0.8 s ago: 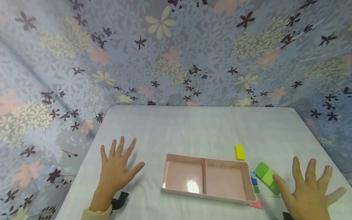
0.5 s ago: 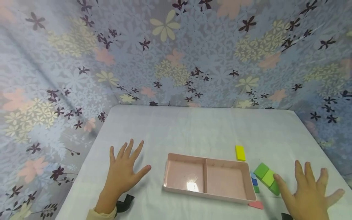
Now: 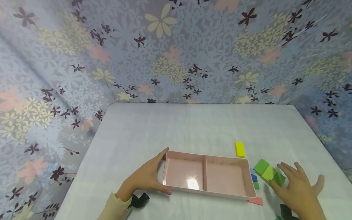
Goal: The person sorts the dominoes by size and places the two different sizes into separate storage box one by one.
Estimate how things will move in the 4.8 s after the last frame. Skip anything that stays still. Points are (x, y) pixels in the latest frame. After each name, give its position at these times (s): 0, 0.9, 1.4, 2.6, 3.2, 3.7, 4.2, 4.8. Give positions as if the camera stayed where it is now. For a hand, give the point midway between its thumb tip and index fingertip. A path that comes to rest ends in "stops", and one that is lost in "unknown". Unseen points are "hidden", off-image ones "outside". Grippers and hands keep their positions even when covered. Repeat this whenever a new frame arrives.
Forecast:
green domino: (278, 180) (275, 181) (276, 170) (230, 175) (198, 181) (183, 178) (173, 175) (164, 175)
left hand: (175, 167) (174, 168) (176, 168) (179, 173) (176, 172) (175, 171) (175, 170) (173, 172)
right hand: (277, 173) (277, 183) (281, 172) (231, 175) (202, 181) (188, 180) (178, 177) (168, 178)

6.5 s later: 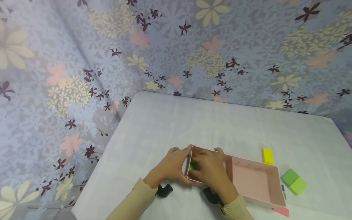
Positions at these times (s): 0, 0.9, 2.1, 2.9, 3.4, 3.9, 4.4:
light lime-green domino: (298, 186) (298, 186) (298, 186) (298, 186) (298, 186) (299, 179) (301, 180)
right hand: (193, 166) (234, 166) (265, 172) (293, 180) (303, 179) (302, 181) (303, 184)

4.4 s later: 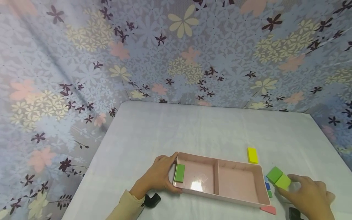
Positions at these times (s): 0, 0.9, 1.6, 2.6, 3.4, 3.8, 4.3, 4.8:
light lime-green domino: (283, 182) (281, 180) (275, 178) (253, 174) (227, 171) (222, 168) (207, 169) (193, 169)
right hand: (287, 186) (285, 182) (280, 179) (255, 174) (230, 171) (225, 169) (209, 169) (197, 170)

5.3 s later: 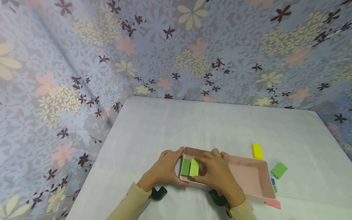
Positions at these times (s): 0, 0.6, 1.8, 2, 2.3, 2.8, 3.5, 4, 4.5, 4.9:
right hand: (197, 168) (196, 167) (196, 168) (198, 165) (210, 163) (227, 166) (273, 167) (286, 168) (289, 170) (287, 173)

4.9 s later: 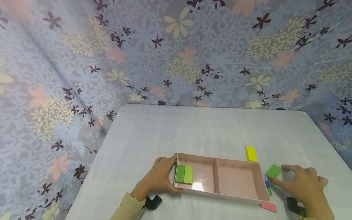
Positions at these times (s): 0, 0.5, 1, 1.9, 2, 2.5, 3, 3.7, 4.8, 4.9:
green domino: (273, 172) (274, 171) (274, 168) (246, 173) (242, 174) (221, 173) (211, 171) (198, 172) (195, 173) (195, 173)
right hand: (280, 174) (280, 174) (281, 172) (250, 174) (246, 174) (225, 172) (216, 172) (203, 173) (200, 173) (200, 173)

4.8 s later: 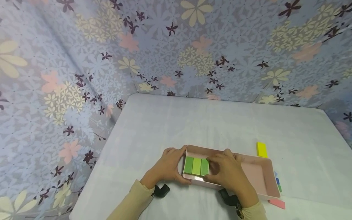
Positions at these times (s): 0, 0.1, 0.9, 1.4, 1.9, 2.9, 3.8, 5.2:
right hand: (209, 168) (209, 168) (208, 168) (208, 167) (220, 166) (270, 163) (270, 153) (269, 151)

